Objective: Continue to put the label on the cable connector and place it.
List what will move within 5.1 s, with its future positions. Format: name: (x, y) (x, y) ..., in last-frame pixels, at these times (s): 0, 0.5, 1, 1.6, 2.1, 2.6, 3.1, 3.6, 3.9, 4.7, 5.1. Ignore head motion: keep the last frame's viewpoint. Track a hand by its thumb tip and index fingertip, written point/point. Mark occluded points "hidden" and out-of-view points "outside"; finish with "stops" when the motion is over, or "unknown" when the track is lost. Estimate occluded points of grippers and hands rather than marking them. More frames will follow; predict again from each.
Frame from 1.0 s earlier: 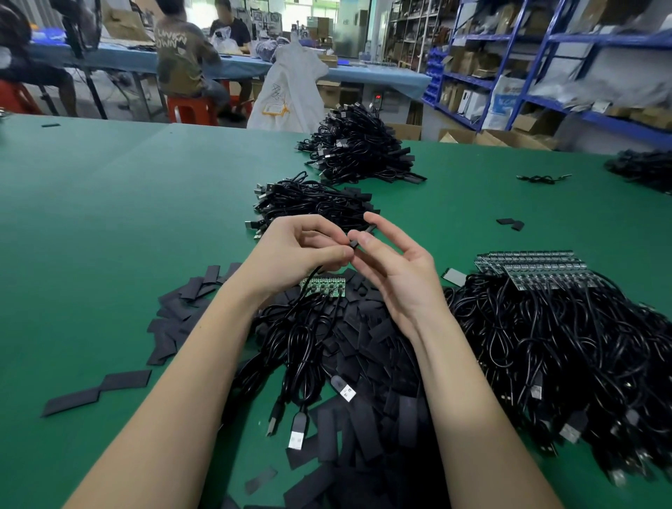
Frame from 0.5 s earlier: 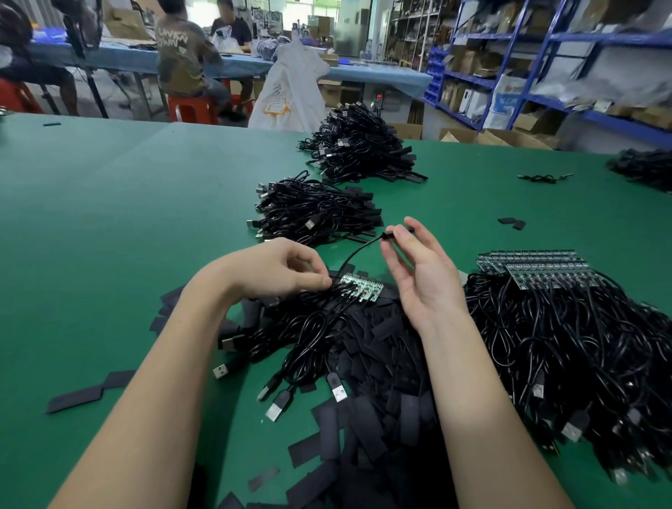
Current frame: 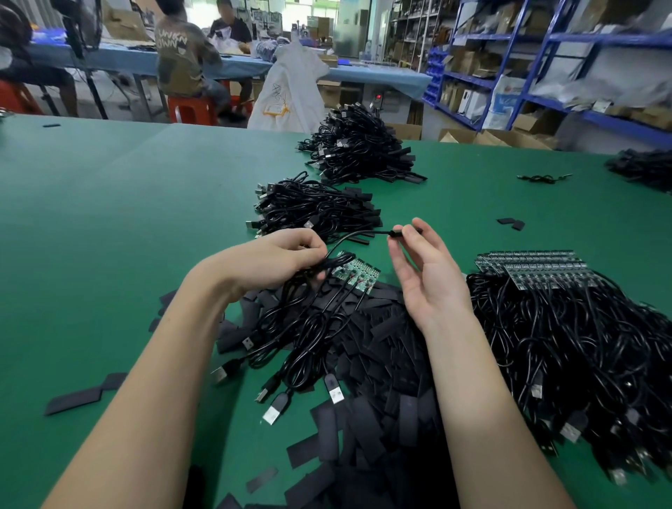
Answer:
black coiled USB cable: (304, 276) (297, 268) (319, 269) (320, 262) (333, 269) (338, 275) (379, 280) (363, 272) (317, 260) (300, 279) (298, 285)
flat black sleeve label: (403, 232) (408, 228) (387, 213) hidden hidden hidden hidden hidden (394, 206) (386, 214) (391, 211)
left hand: (327, 250)/(326, 264) (319, 258)/(326, 251) (341, 256)/(344, 254) (329, 248)/(332, 248) (339, 258)/(318, 258) (327, 251)/(325, 259) (307, 238)/(299, 235) (356, 211)/(361, 221) (344, 209)/(343, 212) (362, 208)/(364, 215) (367, 223)/(365, 218)
right hand: (400, 231)/(407, 223) (409, 226)/(415, 219) (392, 208)/(392, 212) (350, 258)/(354, 252) (362, 257)/(358, 252) (352, 266)/(341, 261) (367, 256)/(363, 250) (361, 249)/(356, 242) (367, 238)/(370, 238) (393, 206)/(391, 201) (394, 210)/(387, 200)

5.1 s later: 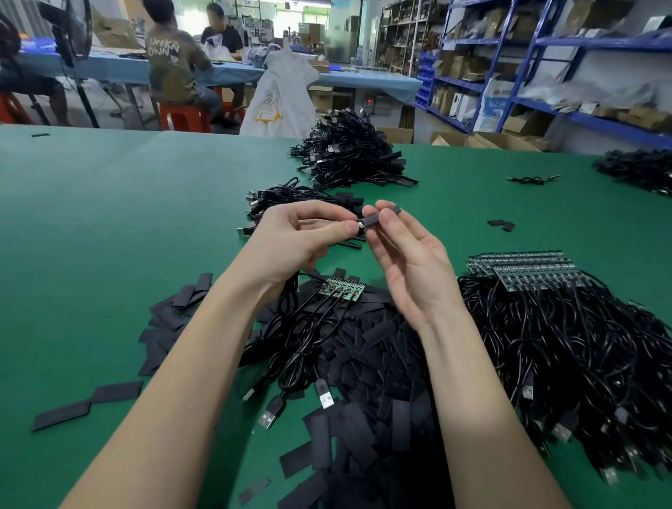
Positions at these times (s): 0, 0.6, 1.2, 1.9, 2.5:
black coiled USB cable: (289, 292) (286, 300) (289, 297) (286, 296) (285, 175)
flat black sleeve label: (380, 216) (384, 218) (377, 215) (365, 216) (358, 168)
left hand: (357, 228)/(354, 224) (358, 228)/(355, 227) (358, 232)/(354, 224) (348, 227)/(345, 224) (340, 165)/(349, 162)
right hand: (383, 215)/(376, 205) (382, 224)/(381, 209) (377, 215)/(387, 194) (380, 212)/(388, 189) (376, 232)/(363, 231)

